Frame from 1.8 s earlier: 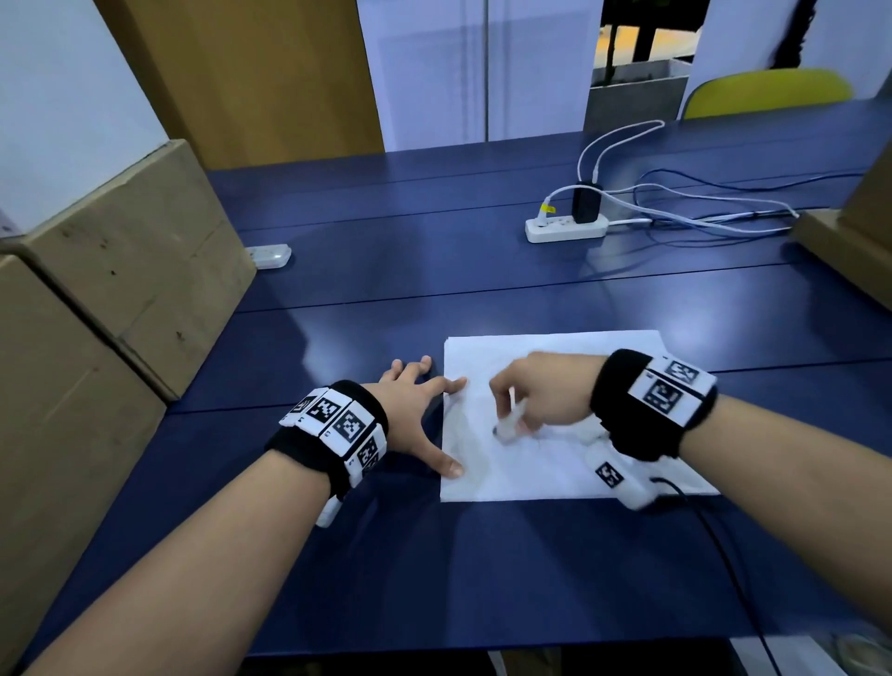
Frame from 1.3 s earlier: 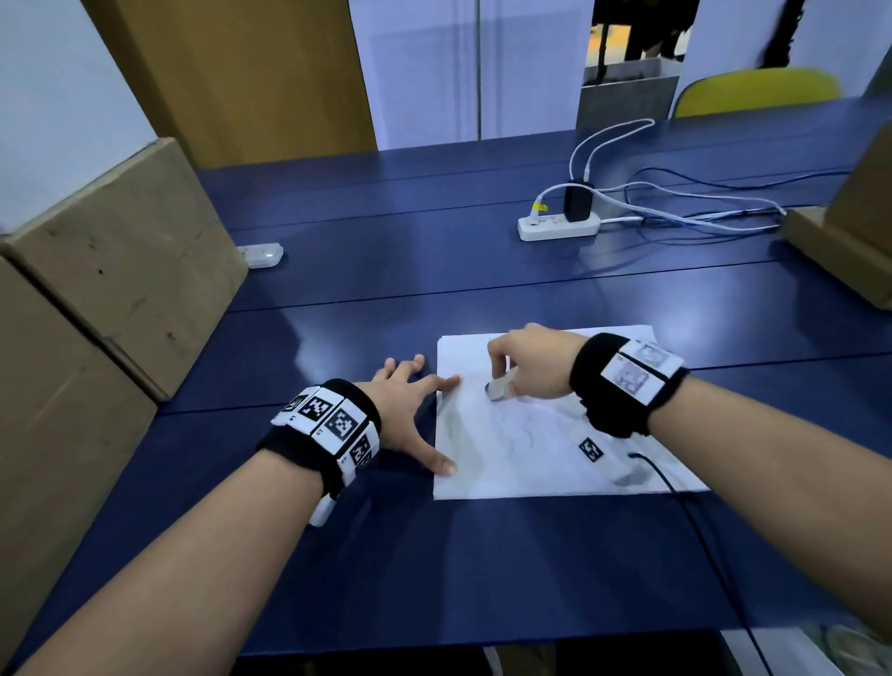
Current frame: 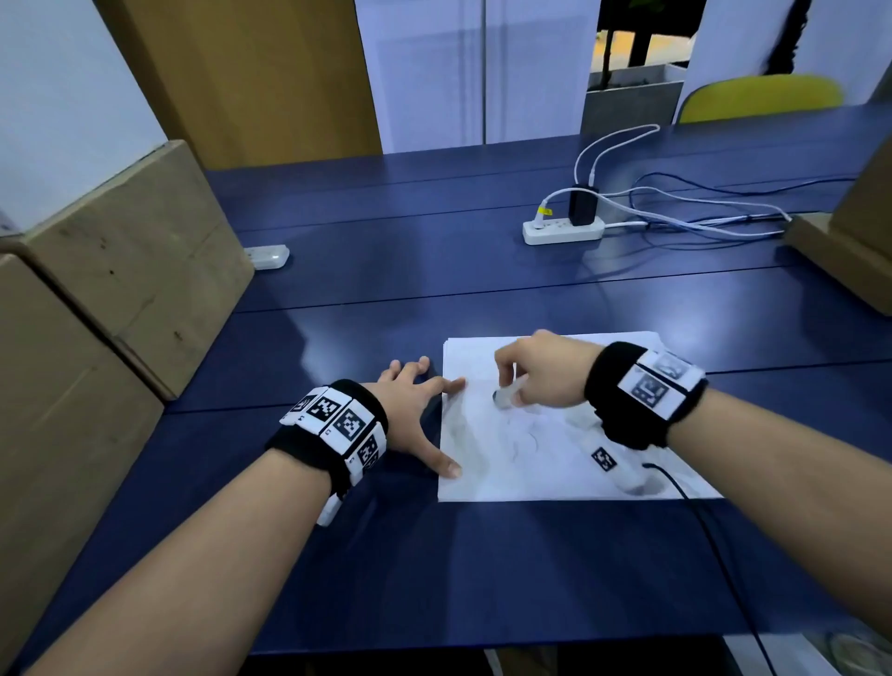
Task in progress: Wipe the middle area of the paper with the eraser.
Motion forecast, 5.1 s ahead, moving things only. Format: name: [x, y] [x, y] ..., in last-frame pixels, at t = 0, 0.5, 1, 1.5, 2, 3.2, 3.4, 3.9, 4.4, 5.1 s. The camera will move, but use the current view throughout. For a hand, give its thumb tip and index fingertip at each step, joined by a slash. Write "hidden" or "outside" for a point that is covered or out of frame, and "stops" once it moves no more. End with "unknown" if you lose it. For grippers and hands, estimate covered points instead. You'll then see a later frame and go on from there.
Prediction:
small white eraser: [509, 393] [515, 427] [515, 433] [509, 396] [516, 393] [520, 417] [520, 435] [520, 402] [525, 431] [522, 401]
left hand: [455, 477]/[459, 378] [460, 478]/[459, 385] [459, 486]/[470, 391] stops
right hand: [499, 404]/[513, 392] [513, 440]/[517, 426] [515, 440]/[510, 431] [506, 407]/[509, 396] [515, 400]/[516, 392] [517, 428]/[521, 415] [521, 439]/[512, 430] [511, 413]/[519, 399] [526, 442]/[526, 430] [515, 411]/[519, 399]

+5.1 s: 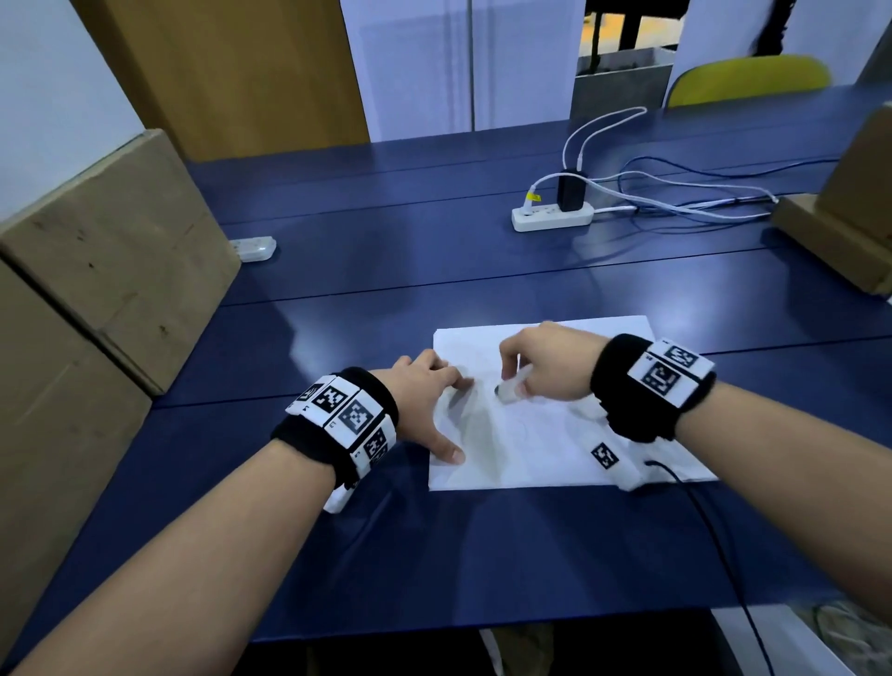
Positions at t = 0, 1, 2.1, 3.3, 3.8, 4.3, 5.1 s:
small white eraser: [511, 386] [525, 432] [526, 426] [522, 411] [529, 432] [521, 394] [525, 404]
left hand: [460, 462]/[462, 383] [462, 463]/[461, 383] [465, 458]/[467, 386] [459, 463]/[476, 391] [474, 470]/[479, 391] stops
right hand: [504, 396]/[509, 385] [530, 442]/[519, 435] [533, 426]/[522, 422] [532, 417]/[522, 410] [542, 432]/[526, 431] [524, 401]/[520, 393] [530, 406]/[522, 399]

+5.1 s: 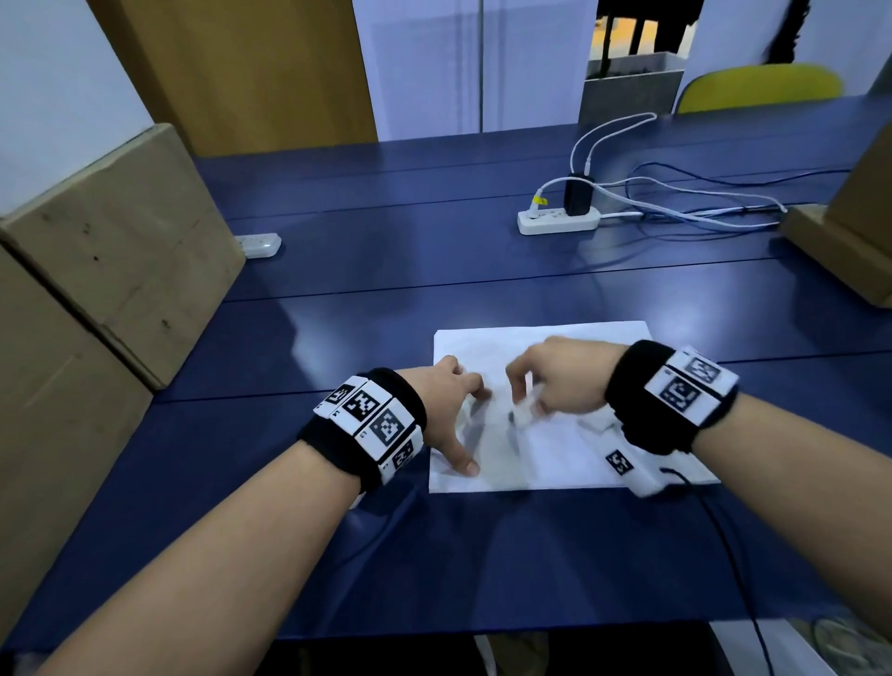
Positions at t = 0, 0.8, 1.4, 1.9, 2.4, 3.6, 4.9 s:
small white eraser: [525, 408] [527, 424] [534, 392] [538, 430] [530, 382] [534, 380] [540, 428]
right hand: [531, 411]/[522, 404] [537, 429]/[525, 425] [533, 401]/[534, 392] [544, 437]/[533, 432] [520, 395]/[530, 383] [522, 391]/[534, 379] [537, 434]/[535, 423]

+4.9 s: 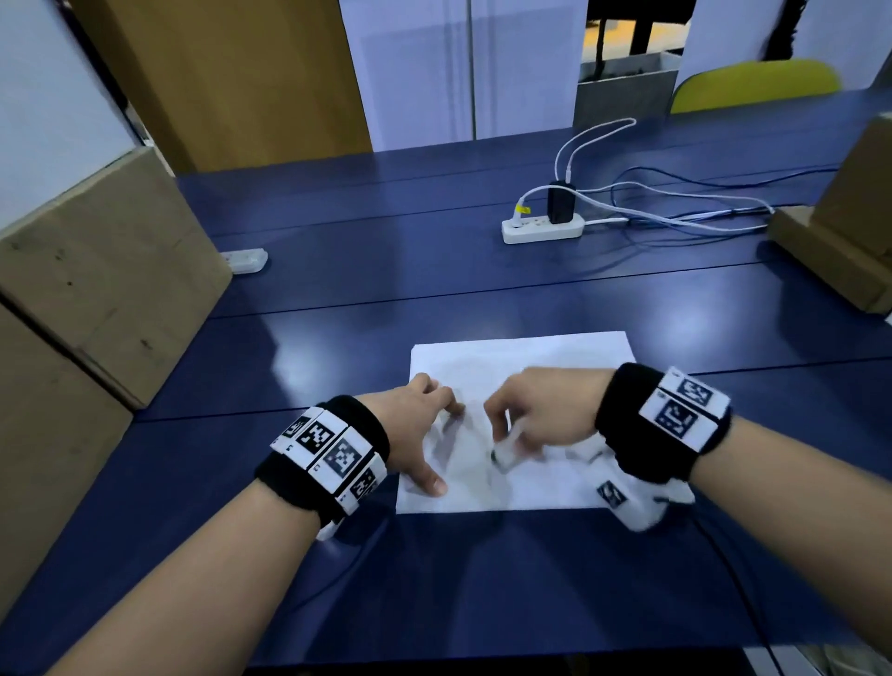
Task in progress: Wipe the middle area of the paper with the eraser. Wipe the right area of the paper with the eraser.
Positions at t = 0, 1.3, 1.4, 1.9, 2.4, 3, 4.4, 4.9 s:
small white eraser: [509, 446] [548, 345] [553, 345] [552, 378] [548, 379] [554, 380] [561, 343] [565, 374]
left hand: [441, 491]/[457, 407] [530, 409]/[501, 375] [533, 410]/[504, 374] [533, 411]/[504, 373] [533, 410]/[507, 373] stops
right hand: [505, 453]/[504, 441] [551, 349]/[550, 342] [553, 348]/[556, 342] [555, 379]/[556, 372] [559, 375]/[550, 373] [565, 376]/[562, 371] [566, 343]/[563, 340] [574, 370]/[567, 368]

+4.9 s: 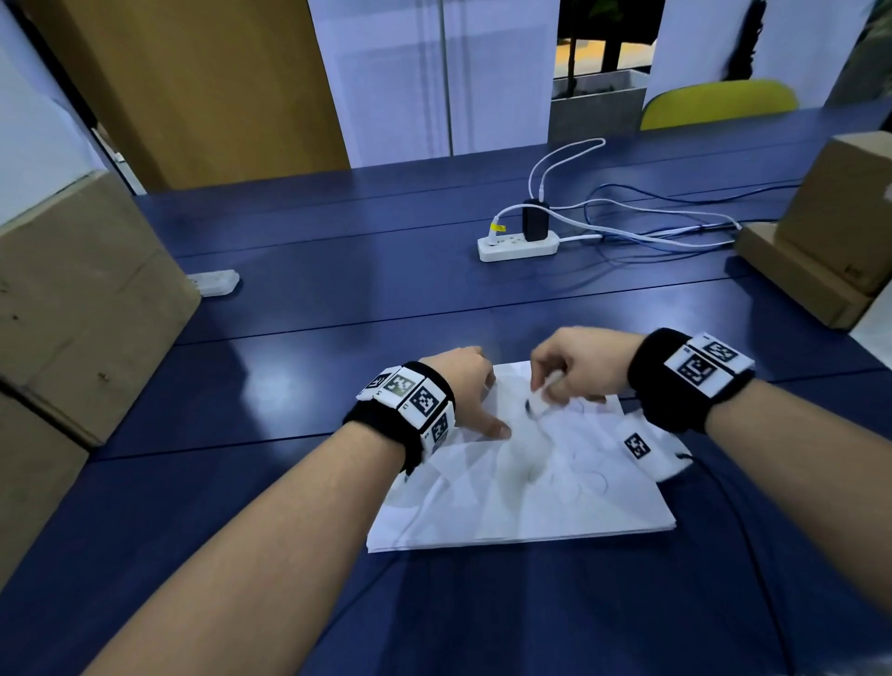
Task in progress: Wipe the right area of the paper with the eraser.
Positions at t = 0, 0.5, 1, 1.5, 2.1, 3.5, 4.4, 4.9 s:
small white eraser: [542, 397] [541, 403] [543, 365] [545, 392] [545, 364] [559, 408] [552, 399] [548, 358]
left hand: [510, 432]/[486, 390] [510, 433]/[489, 386] [507, 434]/[488, 386] [508, 434]/[489, 384] [507, 437]/[488, 388] [527, 437]/[505, 384] [518, 453]/[499, 387] [516, 453]/[496, 394]
right hand: [551, 394]/[544, 391] [551, 402]/[542, 400] [551, 366]/[540, 369] [555, 390]/[546, 390] [553, 364]/[545, 368] [561, 412]/[555, 407] [562, 401]/[553, 397] [553, 358]/[548, 359]

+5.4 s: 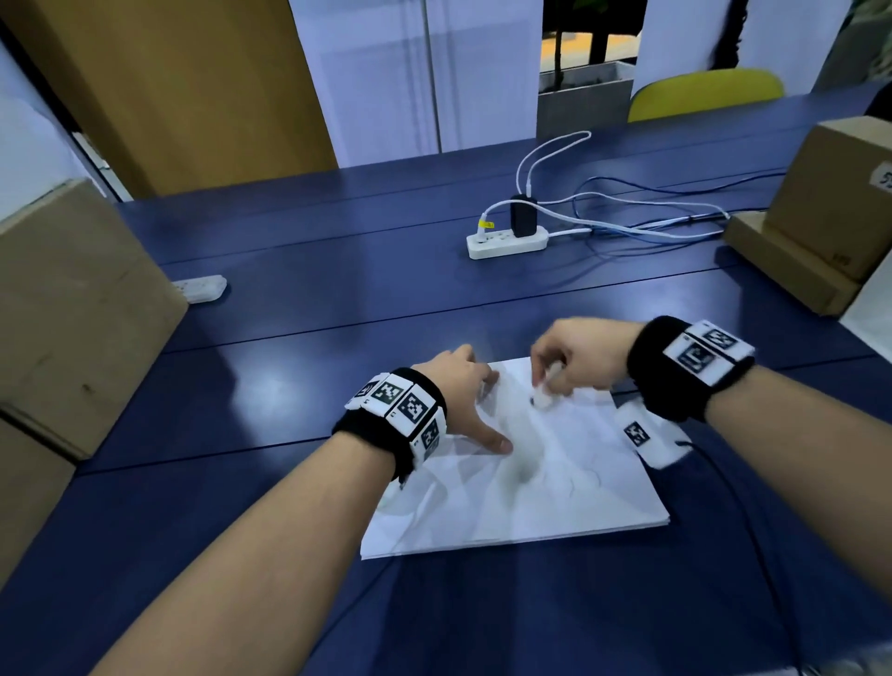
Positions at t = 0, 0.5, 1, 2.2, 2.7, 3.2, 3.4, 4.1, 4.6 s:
small white eraser: [546, 389] [556, 408] [538, 370] [546, 363] [550, 357] [569, 408] [554, 362] [548, 359] [569, 401]
left hand: [509, 452]/[487, 389] [510, 452]/[488, 384] [509, 454]/[487, 388] [509, 452]/[490, 385] [509, 453]/[490, 385] [510, 453]/[490, 383] [509, 453]/[488, 387] [509, 454]/[490, 384] [526, 445]/[510, 376]
right hand: [552, 390]/[545, 388] [561, 416]/[556, 411] [547, 370]/[540, 371] [553, 367]/[549, 366] [553, 361]/[551, 361] [571, 411]/[567, 405] [558, 364]/[556, 364] [553, 361]/[544, 363] [570, 402]/[563, 400]

